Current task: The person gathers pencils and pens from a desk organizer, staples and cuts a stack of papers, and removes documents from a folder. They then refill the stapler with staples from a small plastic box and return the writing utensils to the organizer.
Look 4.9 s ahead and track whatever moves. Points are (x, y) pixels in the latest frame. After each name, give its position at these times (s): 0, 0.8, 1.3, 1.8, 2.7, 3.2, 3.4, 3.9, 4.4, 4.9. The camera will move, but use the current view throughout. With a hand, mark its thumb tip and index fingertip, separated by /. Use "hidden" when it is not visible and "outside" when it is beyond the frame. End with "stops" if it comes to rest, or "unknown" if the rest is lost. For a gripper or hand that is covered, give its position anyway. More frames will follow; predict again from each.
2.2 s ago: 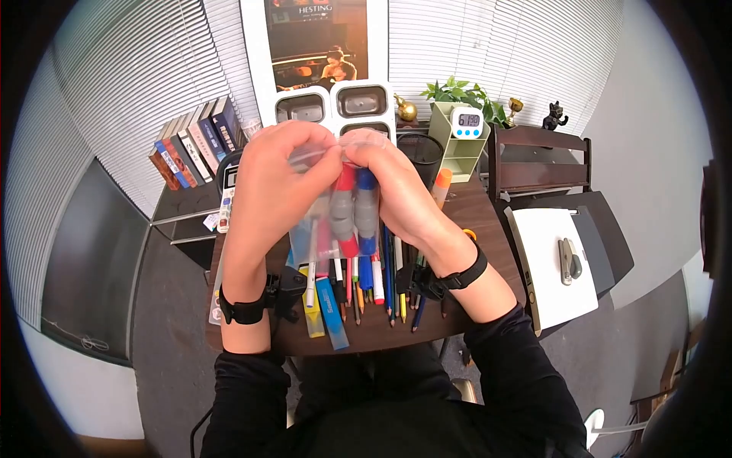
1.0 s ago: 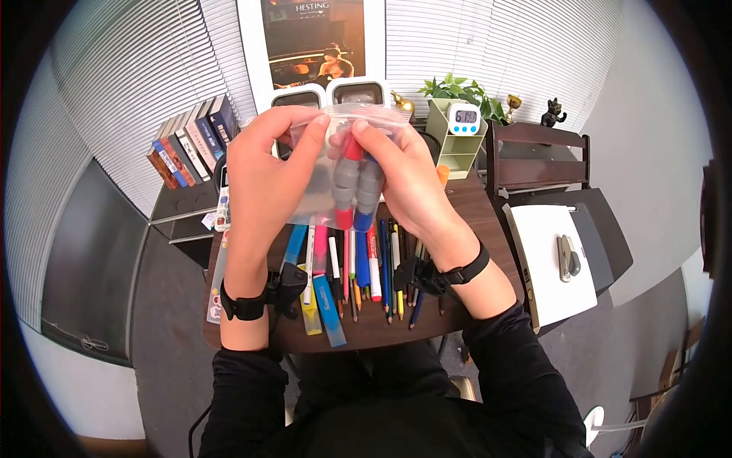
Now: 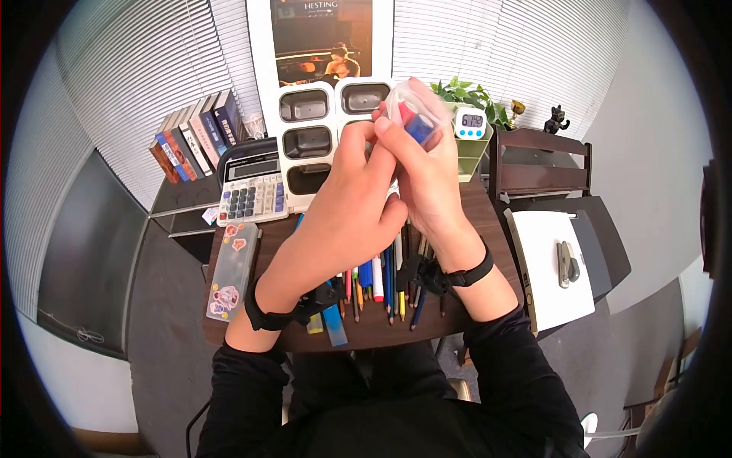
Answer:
clear zip bag with red and blue markers: (412, 124) (410, 139) (418, 128) (406, 118) (428, 118) (418, 139) (420, 144) stops
left hand: (395, 189)/(397, 124) (405, 173)/(392, 127) (371, 134)/(406, 160) (378, 144)/(382, 128) (360, 154)/(355, 126) (359, 172)/(356, 136) (360, 179)/(357, 142) (358, 191)/(356, 151) (359, 193)/(355, 154) (363, 194)/(358, 156)
right hand: (387, 117)/(409, 84) (468, 79)/(425, 68) (460, 104)/(424, 69) (420, 97)/(409, 77) (419, 102)/(429, 87) (406, 132)/(420, 112) (409, 134)/(422, 115) (417, 127)/(417, 109) (420, 135)/(414, 109) (417, 156)/(412, 125)

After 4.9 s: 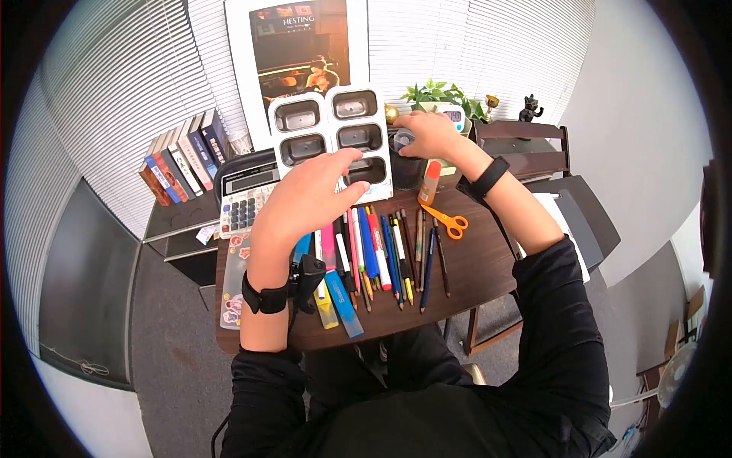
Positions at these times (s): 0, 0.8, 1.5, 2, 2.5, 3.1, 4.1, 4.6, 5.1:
left hand: (367, 186)/(358, 154) (361, 185)/(351, 153) (357, 181)/(348, 150) (352, 181)/(344, 150) (348, 176)/(338, 152) (345, 175)/(335, 150) (338, 173)/(328, 141) stops
right hand: (406, 153)/(398, 125) (416, 258)/(407, 256) (401, 243)/(388, 238) (442, 238)/(438, 234) (455, 256)/(449, 251) (433, 257)/(429, 241) (368, 265)/(358, 259) (349, 225)/(348, 222) (359, 236)/(350, 233)

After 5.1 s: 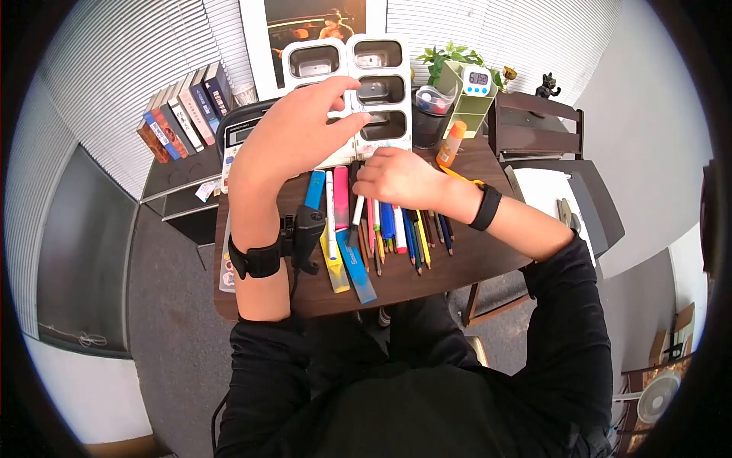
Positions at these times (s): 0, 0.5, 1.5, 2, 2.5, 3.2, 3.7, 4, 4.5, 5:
white pen with blue cap: (331, 215) (331, 215) (331, 215) (335, 204) (440, 121) (460, 72) (433, 94) (426, 88) stops
orange glue bottle: (451, 144) (451, 144) (451, 144) (451, 144) (451, 144) (451, 144) (451, 144) (451, 144) (452, 144) (451, 95)
left hand: (362, 120)/(356, 85) (358, 117)/(351, 85) (344, 111)/(334, 80) (345, 110)/(335, 81) (344, 110)/(336, 82) (346, 112)/(338, 82) (354, 117)/(345, 86) (361, 119)/(352, 89) stops
right hand: (376, 193)/(366, 189) (409, 138)/(393, 125) (412, 208)/(392, 195) (350, 252)/(327, 247) (440, 137)/(434, 120) (473, 60)/(472, 45) (431, 71)/(431, 61) (440, 88)/(436, 65) (451, 146)/(450, 125) (455, 83)/(450, 64)

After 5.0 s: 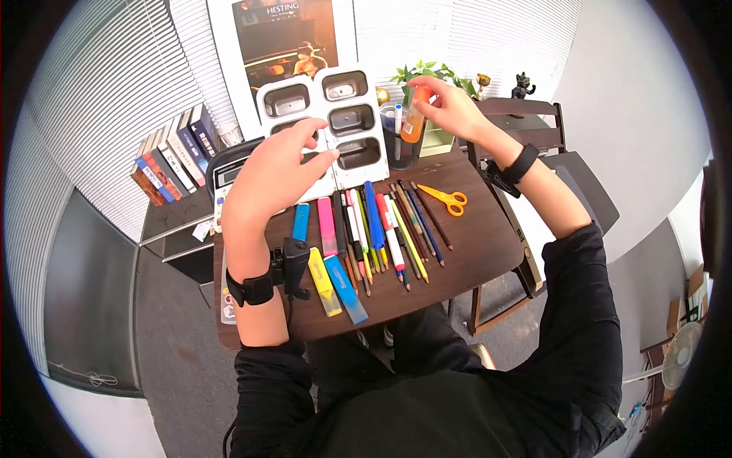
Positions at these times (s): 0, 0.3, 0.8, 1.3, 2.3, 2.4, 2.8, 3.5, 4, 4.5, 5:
orange glue bottle: (415, 116) (412, 105) (403, 122) (398, 132) stops
orange scissors: (448, 199) (448, 199) (448, 199) (448, 199) (447, 120) (436, 121) (411, 128) stops
right hand: (418, 103)/(412, 85) (413, 92)/(407, 74) (398, 121)/(394, 102) (428, 151)/(424, 143) (448, 122)/(452, 115) (435, 122)/(441, 116) (425, 131)/(423, 118) (410, 208)/(397, 194) (384, 259)/(359, 230) (394, 248)/(369, 222) (374, 257)/(349, 234)

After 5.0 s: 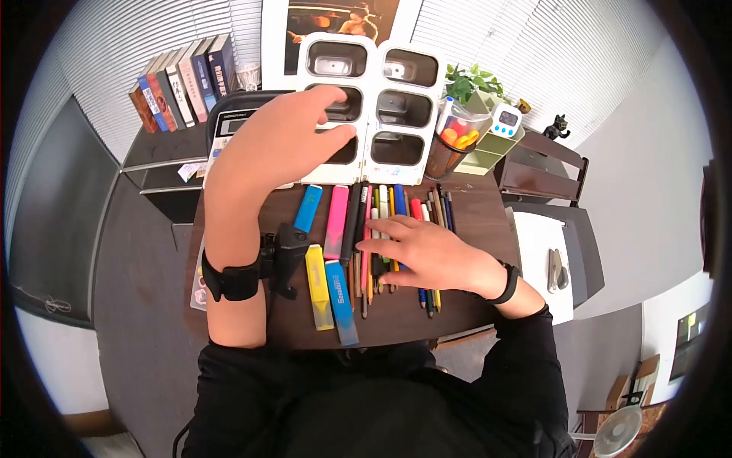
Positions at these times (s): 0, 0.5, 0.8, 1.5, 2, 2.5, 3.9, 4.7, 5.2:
blue highlighter: (341, 302) (341, 302) (341, 302) (341, 302) (341, 302) (341, 302) (341, 304) (315, 228) (284, 219)
left hand: (350, 129)/(337, 95) (355, 132)/(344, 94) (363, 136)/(354, 99) (369, 142)/(362, 107) (371, 143)/(365, 109) (366, 142)/(356, 104) (337, 315)/(350, 306) (306, 242)/(317, 234) (277, 229)/(285, 223)
right hand: (387, 278)/(366, 246) (387, 271)/(375, 243) (387, 270)/(377, 245) (388, 270)/(376, 250) (388, 269)/(377, 249) (389, 269)/(376, 249) (389, 267)/(375, 250) (390, 267)/(380, 249) (390, 267)/(381, 249)

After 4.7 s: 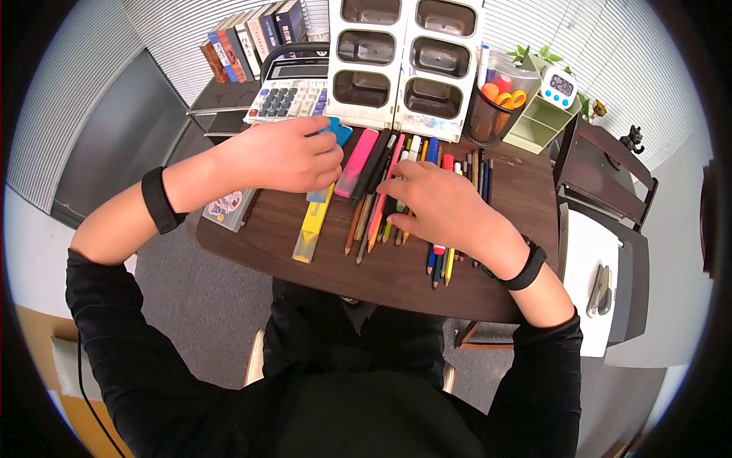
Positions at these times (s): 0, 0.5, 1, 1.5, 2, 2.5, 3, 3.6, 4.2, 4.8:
blue highlighter: (326, 158) (301, 148) (315, 161) (302, 165) (330, 133) (395, 107) (372, 39) (364, 24) (355, 10) (355, 10)
blue highlighter: (342, 136) (342, 136) (342, 136) (342, 136) (342, 136) (342, 136) (342, 136) (342, 136) (341, 90) (379, 15)
left hand: (312, 168)/(324, 163) (292, 156)/(301, 151) (303, 168)/(313, 164) (296, 172)/(299, 153) (324, 130)/(339, 120) (391, 114)/(406, 95) (375, 57)/(382, 29) (363, 42)/(369, 28) (326, 102)/(330, 82) (376, 21)/(377, 4)

